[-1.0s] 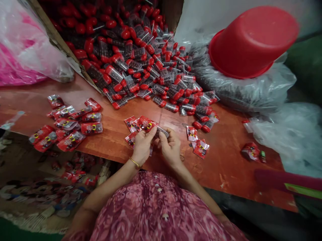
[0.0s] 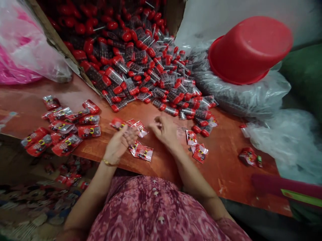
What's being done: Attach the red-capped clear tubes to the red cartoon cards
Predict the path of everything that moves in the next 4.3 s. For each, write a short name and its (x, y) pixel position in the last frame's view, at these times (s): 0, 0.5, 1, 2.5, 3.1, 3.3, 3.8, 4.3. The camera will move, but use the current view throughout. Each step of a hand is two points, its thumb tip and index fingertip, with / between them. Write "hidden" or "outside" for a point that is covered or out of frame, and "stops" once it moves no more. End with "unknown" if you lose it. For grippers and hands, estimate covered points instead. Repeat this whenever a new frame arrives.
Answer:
red-capped clear tube: (122, 126) (93, 119) stops
red cartoon card: (116, 124) (83, 121) stops
red-capped clear tube: (171, 111) (167, 128) (174, 134) (174, 134) (178, 140) (176, 137) (169, 150) (172, 141)
red cartoon card: (141, 130) (140, 129) (146, 129) (155, 131) (155, 131) (154, 131) (159, 135) (163, 127)
left hand: (126, 124)/(129, 126) (145, 132)/(142, 126) (144, 128)/(146, 126) (157, 132)/(153, 135) (158, 132)/(152, 134) (156, 132)/(151, 134) (161, 135)/(158, 138) (167, 144)/(162, 141)
right hand: (151, 121)/(155, 120) (164, 131)/(166, 124) (154, 132)/(153, 131) (160, 131)/(157, 134) (173, 141)/(183, 134) (175, 143)/(176, 137) (170, 154)/(172, 158) (169, 144)/(167, 146)

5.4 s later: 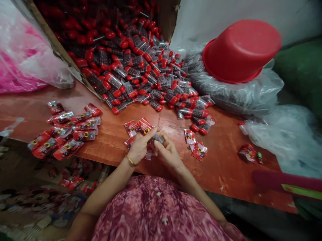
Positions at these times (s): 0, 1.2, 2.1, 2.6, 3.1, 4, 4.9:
red-capped clear tube: (156, 138) (98, 121) (103, 122) (105, 122) (109, 123) (111, 124) (113, 126)
red cartoon card: (145, 127) (91, 120) (97, 121) (100, 121) (105, 123) (108, 125) (111, 128)
red-capped clear tube: hidden (167, 121) (170, 127) stops
red cartoon card: hidden (148, 133) (152, 136) stops
left hand: (157, 128)/(158, 129) (142, 130)/(143, 127) (128, 123)/(121, 115) (106, 119)/(101, 115) (102, 120)/(103, 117) (108, 128)/(109, 128) (117, 130)/(114, 125)
right hand: (155, 141)/(152, 137) (170, 125)/(169, 118) (155, 132)/(152, 139) (154, 134)/(153, 141) stops

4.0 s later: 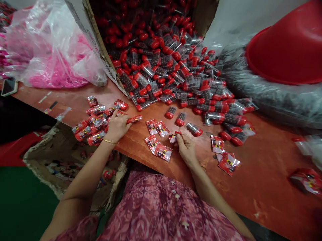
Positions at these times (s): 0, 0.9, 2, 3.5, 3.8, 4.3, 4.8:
red cartoon card: (132, 120) (134, 123) (137, 119) (141, 119) stops
red-capped clear tube: (194, 129) (194, 129) (194, 129) (193, 126) (194, 137) (196, 141) (192, 149)
red cartoon card: (175, 137) (174, 138) (174, 138) (173, 131) (169, 129) (172, 131) (177, 135)
left hand: (132, 123)/(132, 123) (139, 126)/(136, 120) (137, 123)/(129, 116) (176, 129)/(170, 134) (171, 125)/(167, 130) (173, 127)/(168, 131) (182, 134)/(176, 137)
right hand: (177, 135)/(174, 142) (176, 135)/(174, 143) (176, 135)/(174, 143) (191, 128)/(191, 124) (201, 139)/(197, 133) (192, 143)/(191, 140) (187, 152)/(185, 148)

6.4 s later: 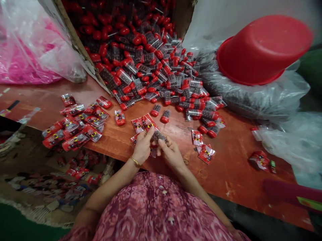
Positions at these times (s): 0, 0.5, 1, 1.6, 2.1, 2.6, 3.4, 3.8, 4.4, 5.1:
red-capped clear tube: (158, 136) (125, 127) (123, 118) (111, 117) stops
red cartoon card: (149, 123) (119, 123) (121, 122) (110, 120) stops
red-capped clear tube: (165, 116) (165, 116) (175, 130) (182, 128) stops
red cartoon card: hidden hidden (149, 126) (149, 123) (154, 123) (165, 119) (170, 119) (163, 119) (170, 121) (162, 125)
left hand: (157, 126)/(157, 135) (124, 124)/(131, 127) (130, 120)/(133, 121) (148, 129)/(146, 128) (152, 120)/(149, 121) (157, 124)/(155, 129) (156, 124)/(157, 124) (162, 125)/(157, 130) (167, 130)/(164, 122) (165, 123)/(160, 127)
right hand: (158, 139)/(157, 139) (150, 126)/(154, 123) (169, 133)/(175, 126) (153, 125)/(155, 125) (153, 126)/(156, 119) (168, 122)/(165, 132) (172, 120)/(169, 129) (169, 120)/(166, 126) (179, 116)/(177, 127) (171, 124)/(164, 131)

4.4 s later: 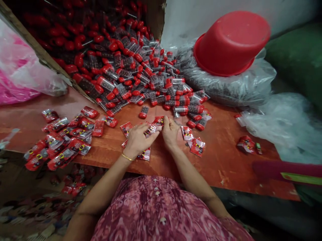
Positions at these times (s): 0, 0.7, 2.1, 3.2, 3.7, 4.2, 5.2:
red-capped clear tube: (170, 128) (170, 128) (165, 144) (153, 141) (152, 137) (148, 133) (100, 133)
red cartoon card: (157, 123) (148, 128) (148, 133) (144, 129) (141, 128) (137, 126) (93, 138)
left hand: (155, 132)/(152, 125) (151, 126)/(148, 130) (150, 131)/(149, 134) (154, 134)/(152, 136) (150, 132)/(150, 135) (144, 129)/(147, 134) (95, 132)/(108, 131)
right hand: (164, 117)/(165, 128) (158, 125)/(153, 134) (165, 143)/(163, 146) (158, 138)/(154, 139) (152, 139)/(152, 139) (149, 136)/(148, 136) (145, 116)/(143, 113)

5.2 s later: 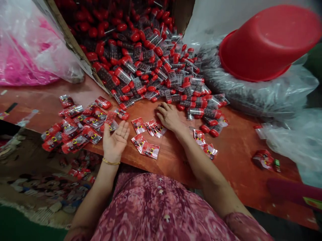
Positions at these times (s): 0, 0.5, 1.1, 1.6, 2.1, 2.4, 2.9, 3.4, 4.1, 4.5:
red cartoon card: (106, 128) (110, 132) (110, 132) (110, 132) (110, 132) (110, 132) (110, 132) (110, 132) (110, 132) hidden
red-capped clear tube: (158, 112) (177, 126) (181, 126) (180, 128) (177, 134) (178, 138) (172, 142) (169, 139) (163, 133) (104, 125)
red cartoon card: (158, 129) (159, 127) (163, 126) (158, 127) (156, 127) (157, 128) (160, 132) (157, 127) (153, 127) (98, 126)
left hand: (108, 123)/(120, 123) (160, 126)/(162, 127) (166, 125)/(164, 131) (161, 127)/(155, 131) (156, 124)/(152, 128) (158, 125)/(153, 130) (161, 127)/(158, 133) (168, 133)/(164, 133) (163, 133)/(162, 136) (96, 124)/(106, 120)
right hand: (158, 112)/(155, 109) (174, 129)/(172, 125) (169, 125)/(171, 135) (177, 128)/(170, 123) (179, 137)/(174, 129) (177, 143)/(177, 136) (171, 147)/(171, 138) (167, 142)/(168, 135) (161, 137)/(164, 137) (166, 103)/(167, 93)

